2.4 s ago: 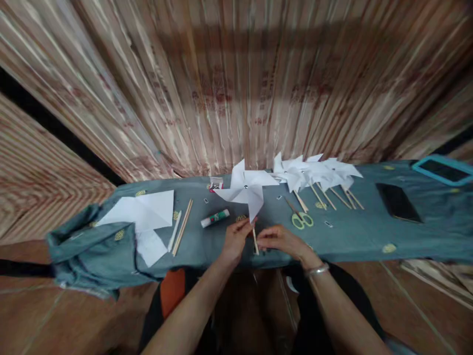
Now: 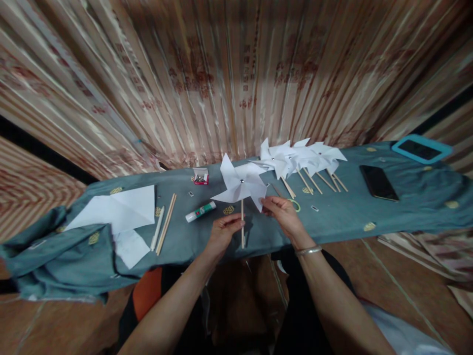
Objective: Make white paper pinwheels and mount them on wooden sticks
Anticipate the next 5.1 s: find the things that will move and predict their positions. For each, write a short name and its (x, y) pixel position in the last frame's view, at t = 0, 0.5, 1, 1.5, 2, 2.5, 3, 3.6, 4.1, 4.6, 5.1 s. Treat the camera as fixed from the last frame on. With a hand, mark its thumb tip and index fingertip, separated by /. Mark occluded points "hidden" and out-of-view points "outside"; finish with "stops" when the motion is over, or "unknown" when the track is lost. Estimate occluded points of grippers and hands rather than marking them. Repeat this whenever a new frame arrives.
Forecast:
white paper pinwheel on a wooden stick: (242, 182) (242, 182) (242, 182) (245, 183) (254, 190) (253, 189) (247, 186) (245, 184) (245, 185) (247, 186) (249, 186)
left hand: (248, 222)/(244, 216) (248, 222)/(245, 215) (248, 222)/(245, 216) (249, 223)/(247, 217) (254, 232)/(251, 225) (252, 231)/(249, 223) stops
right hand: (260, 200)/(262, 207) (250, 206)/(253, 214) (250, 207)/(252, 215) (248, 211)/(250, 218) (281, 188)/(281, 187) (275, 192)/(275, 190) (266, 197)/(267, 200) (261, 201)/(261, 206) (263, 198)/(261, 206) (263, 197)/(261, 208) (262, 199)/(264, 210)

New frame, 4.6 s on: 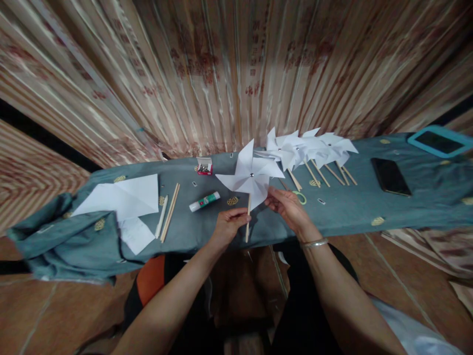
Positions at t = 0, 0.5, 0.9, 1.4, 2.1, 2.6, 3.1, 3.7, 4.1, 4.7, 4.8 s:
white paper pinwheel on a wooden stick: (252, 176) (254, 176) (254, 177) (255, 178) (254, 177) (266, 185) (264, 185) (261, 191) (255, 193) (268, 184) (267, 184)
left hand: (254, 217)/(250, 211) (255, 219)/(251, 212) (255, 219)/(251, 212) (256, 220)/(253, 212) (253, 220)/(251, 211) (258, 228)/(256, 220) (257, 227)/(255, 219) (256, 234)/(252, 225) (253, 240)/(250, 230) (264, 231)/(260, 222) (262, 229)/(259, 221)
right hand: (268, 188)/(266, 199) (268, 190)/(269, 201) (264, 193)/(266, 205) (258, 196)/(262, 210) (291, 179)/(287, 185) (285, 179)/(281, 179) (281, 185)/(281, 187) (275, 195)/(274, 197) (270, 202)/(270, 204) (281, 197)/(279, 202) (282, 197)/(281, 202)

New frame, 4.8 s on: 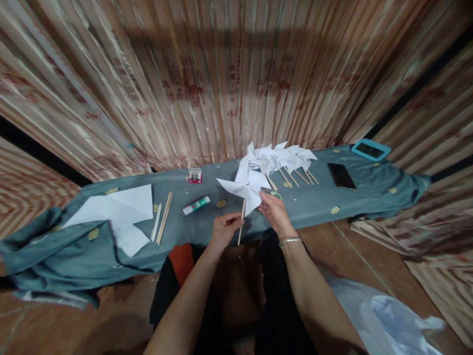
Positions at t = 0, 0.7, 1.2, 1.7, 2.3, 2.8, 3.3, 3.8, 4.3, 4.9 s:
right hand: (259, 192)/(260, 198) (260, 195)/(259, 198) (254, 195)/(254, 199) (251, 196)/(251, 203) (252, 197)/(248, 203) (275, 186)/(276, 188) (267, 184)/(263, 188) (268, 183)/(262, 188) (263, 188)/(260, 190) (258, 192)/(258, 194)

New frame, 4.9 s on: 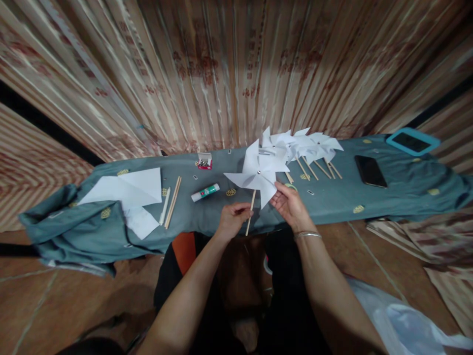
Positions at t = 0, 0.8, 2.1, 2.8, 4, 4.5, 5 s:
right hand: (273, 183)/(273, 185) (264, 187)/(267, 189) (263, 187)/(262, 192) (276, 183)/(274, 186) (287, 179)/(288, 183) (283, 181)/(285, 187) (281, 182)/(282, 187)

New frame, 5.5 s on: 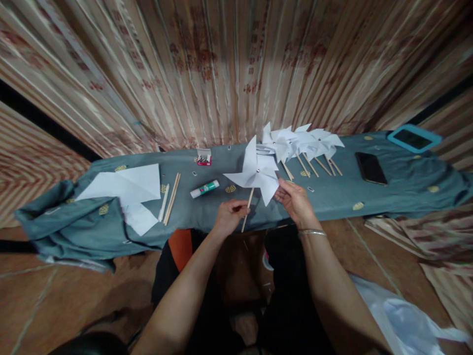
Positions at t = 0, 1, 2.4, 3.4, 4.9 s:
white paper pinwheel on a wooden stick: (257, 172) (256, 171) (256, 170) (248, 163) (259, 147)
left hand: (250, 210)/(250, 204) (250, 209)/(251, 204) (249, 209)/(252, 203) (246, 199)/(248, 195) (250, 203)/(254, 199)
right hand: (279, 180)/(280, 186) (270, 182)/(270, 187) (256, 185)/(254, 194) (246, 190)/(245, 194) (267, 160)/(270, 162)

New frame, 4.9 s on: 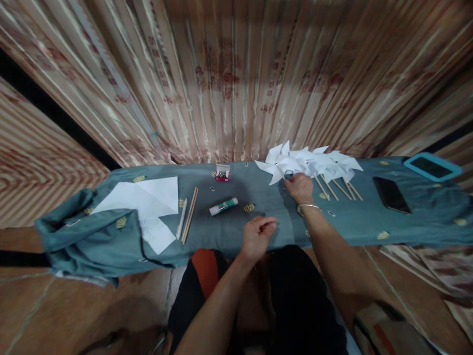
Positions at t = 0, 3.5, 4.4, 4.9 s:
creased white paper square: (157, 197) (157, 203) (167, 172) (240, 182)
left hand: (274, 225)/(278, 221) (252, 214)/(261, 230) unknown
right hand: (286, 179)/(288, 180) (174, 205)/(179, 208) (183, 182)/(189, 188) (256, 202)/(255, 202)

